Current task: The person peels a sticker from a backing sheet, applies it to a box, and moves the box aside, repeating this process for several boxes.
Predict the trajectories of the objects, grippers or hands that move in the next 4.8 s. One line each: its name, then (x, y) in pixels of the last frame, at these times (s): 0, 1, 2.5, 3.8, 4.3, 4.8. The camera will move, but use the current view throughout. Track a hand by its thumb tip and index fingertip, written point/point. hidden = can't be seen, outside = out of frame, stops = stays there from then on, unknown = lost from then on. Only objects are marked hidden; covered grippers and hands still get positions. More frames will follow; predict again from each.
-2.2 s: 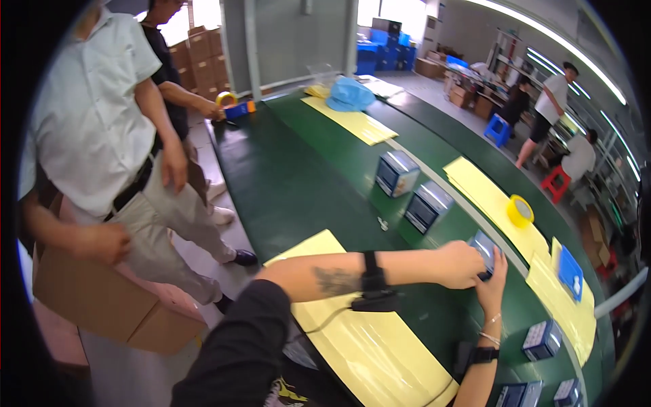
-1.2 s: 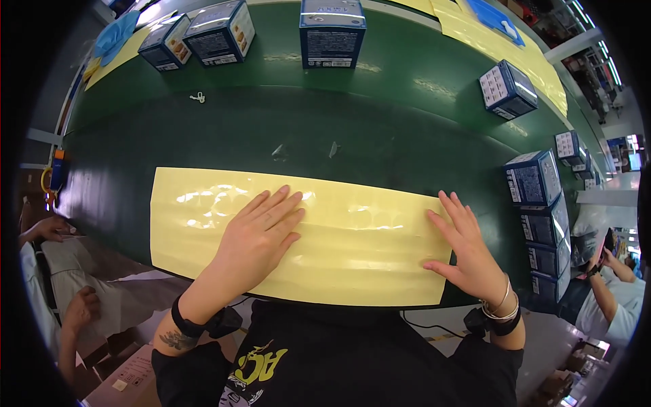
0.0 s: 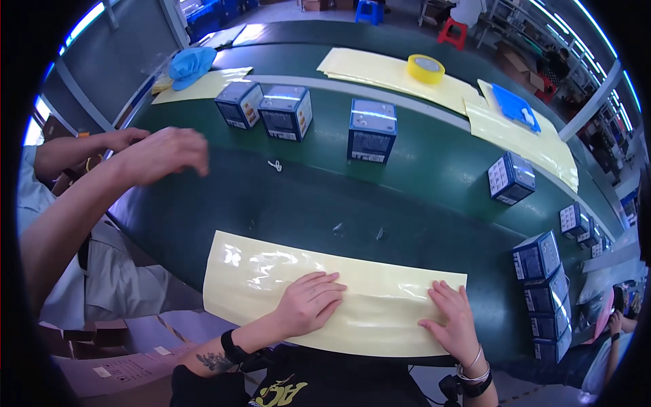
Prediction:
yellow sticker backing sheet: (334, 298) (346, 282) stops
small blue product box: (511, 178) (505, 176) (453, 212) (442, 212) (397, 115) (405, 118)
left hand: (336, 299)/(337, 297) (466, 249)/(461, 243) (429, 259)/(434, 251) (447, 247)/(455, 235) (403, 150)/(403, 134) (404, 152)/(407, 132)
right hand: (421, 324)/(430, 291) (490, 184)/(519, 162) (442, 251)/(457, 214) (455, 234)/(468, 198) (415, 141)/(418, 116) (430, 150)/(433, 116)

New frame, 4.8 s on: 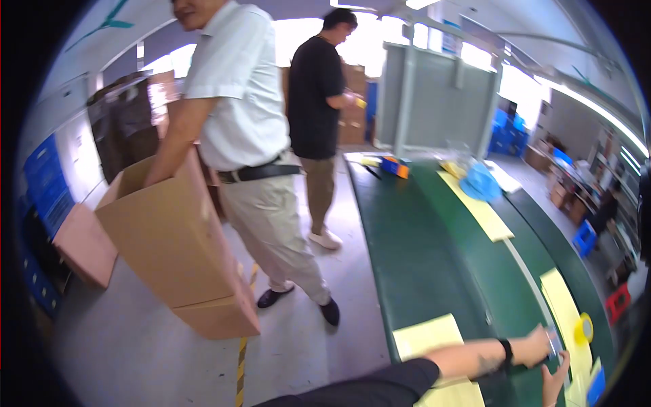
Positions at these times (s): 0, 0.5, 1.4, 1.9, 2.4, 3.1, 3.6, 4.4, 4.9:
yellow sticker backing sheet: (439, 368) (439, 368) outside outside outside outside outside stops
small blue product box: (551, 343) (540, 331) stops
left hand: (530, 361)/(542, 351) (407, 379)/(428, 362) outside/(427, 403) outside (411, 404)/(415, 404) (409, 406)/(414, 406) outside/(420, 406) outside outside
right hand: (541, 371)/(559, 352) outside outside stops

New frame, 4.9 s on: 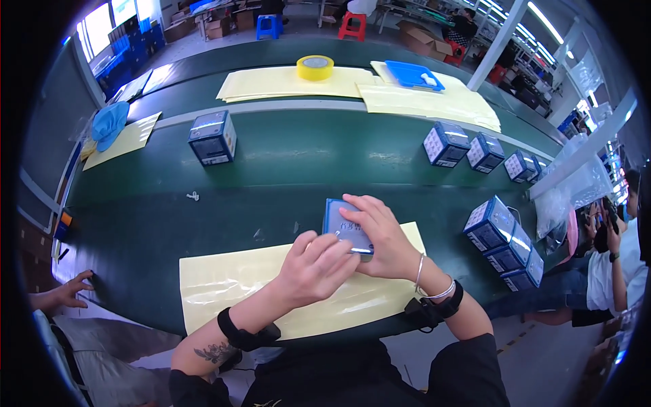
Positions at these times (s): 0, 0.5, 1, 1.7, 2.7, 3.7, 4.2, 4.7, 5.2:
yellow sticker backing sheet: (303, 285) (303, 285) (303, 285) (303, 285) (303, 289) (284, 296) (302, 307) (301, 308) (308, 307)
small blue product box: (348, 226) (350, 228) (334, 153) (263, 134) stops
small blue product box: (489, 225) (489, 225) (489, 228) (394, 224) (394, 224) (394, 224) (394, 224) (394, 224) (416, 221)
left hand: (340, 261)/(349, 255) (346, 260)/(352, 249) (314, 168)/(332, 140) (337, 318)/(336, 275) (344, 305)/(338, 281) (387, 305)/(387, 291) (384, 298)/(385, 289) (387, 304)/(390, 296) (406, 266)/(410, 255)
right hand: (350, 257)/(341, 212) (347, 261)/(342, 214) (487, 247)/(498, 198) (413, 271)/(406, 238) (385, 292)/(391, 265) (393, 298)/(392, 276) (389, 313)/(392, 278) (390, 311)/(393, 278) (420, 252)/(436, 205)

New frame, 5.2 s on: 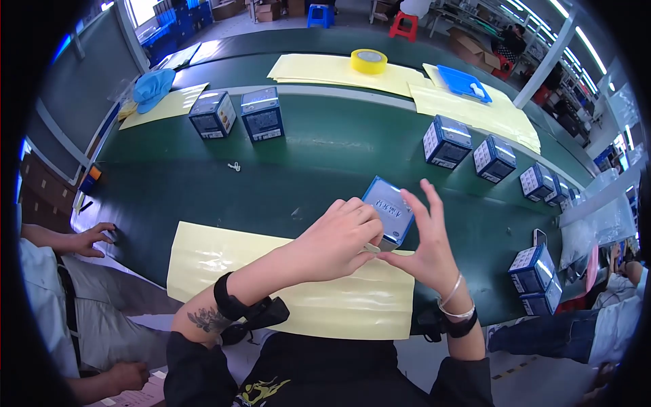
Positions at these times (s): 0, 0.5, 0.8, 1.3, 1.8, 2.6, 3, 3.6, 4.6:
yellow sticker backing sheet: (290, 285) (290, 285) (290, 285) (290, 285) (290, 285) (290, 285) (322, 293) (340, 292) (340, 292)
small blue product box: (388, 212) (392, 211) (384, 217) (331, 122) (340, 118) stops
small blue product box: (531, 269) (531, 269) (531, 269) (530, 271) (461, 210) (417, 223) (417, 223) (434, 220) (437, 222)
left hand: (367, 255)/(370, 243) (375, 239)/(385, 230) (366, 238)/(387, 207) (321, 122)/(333, 96) (312, 228)/(331, 197) (321, 318)/(326, 303) (325, 324)/(326, 317) (433, 257)/(436, 247) (421, 243)/(432, 217)
right hand: (390, 245)/(409, 198) (386, 248)/(398, 202) (378, 249)/(399, 195) (515, 281)/(542, 243) (458, 245)/(484, 184) (338, 320)/(342, 293) (345, 320)/(348, 294) (443, 254)/(446, 222) (532, 201)/(551, 204)

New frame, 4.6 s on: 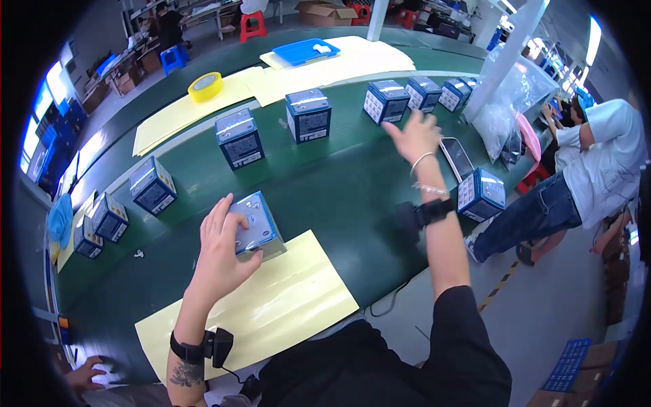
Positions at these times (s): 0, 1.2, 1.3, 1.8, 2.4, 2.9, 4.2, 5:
yellow sticker backing sheet: (249, 310) (249, 310) (249, 310) (249, 310) (269, 310) (272, 309) (287, 291) (287, 291)
small blue product box: (254, 226) (198, 169) stops
small blue product box: (480, 194) (464, 188) (447, 186) (324, 195) (324, 195) (324, 195) (333, 200) (347, 100)
left hand: (254, 253)/(243, 227) (189, 229)/(185, 198) (214, 293)/(206, 257) (277, 324)/(266, 307) (306, 281)/(302, 271) (311, 277)/(308, 271) (341, 234)/(345, 217) (309, 302)/(288, 279)
right hand: (384, 128)/(413, 117) (467, 205)/(483, 172) (450, 208)/(461, 167) (323, 253)/(308, 218) (317, 284)/(308, 265) (322, 275)/(314, 265) (349, 231)/(334, 191) (358, 108)/(350, 83)

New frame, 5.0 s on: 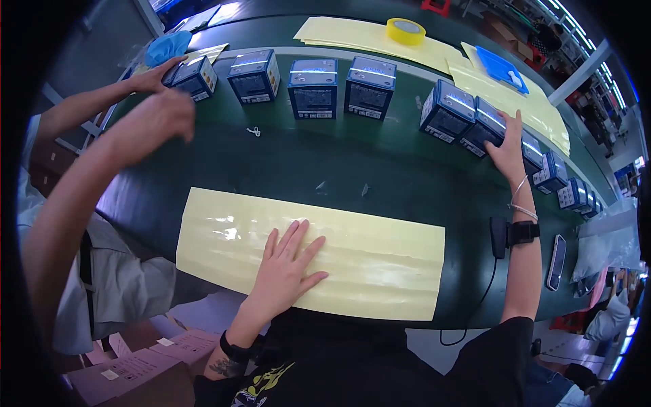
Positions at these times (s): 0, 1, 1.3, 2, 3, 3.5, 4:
yellow sticker backing sheet: (310, 254) (306, 247) (303, 246) (310, 250) (347, 268) stops
small blue product box: (370, 88) (370, 88) (370, 88) (370, 88) (361, 155) (356, 216) (368, 238)
left hand: (321, 275)/(320, 243) (362, 240)/(366, 226) (365, 236)/(366, 223) (373, 243)/(370, 234) (312, 260)/(298, 253) (351, 265)/(340, 259) (348, 269)/(362, 263)
right hand: (490, 141)/(498, 113) (373, 244)/(376, 217) (375, 242)/(376, 216) (382, 244)/(383, 220) (379, 179)/(364, 126) (369, 252)/(348, 199) (382, 275)/(365, 216)

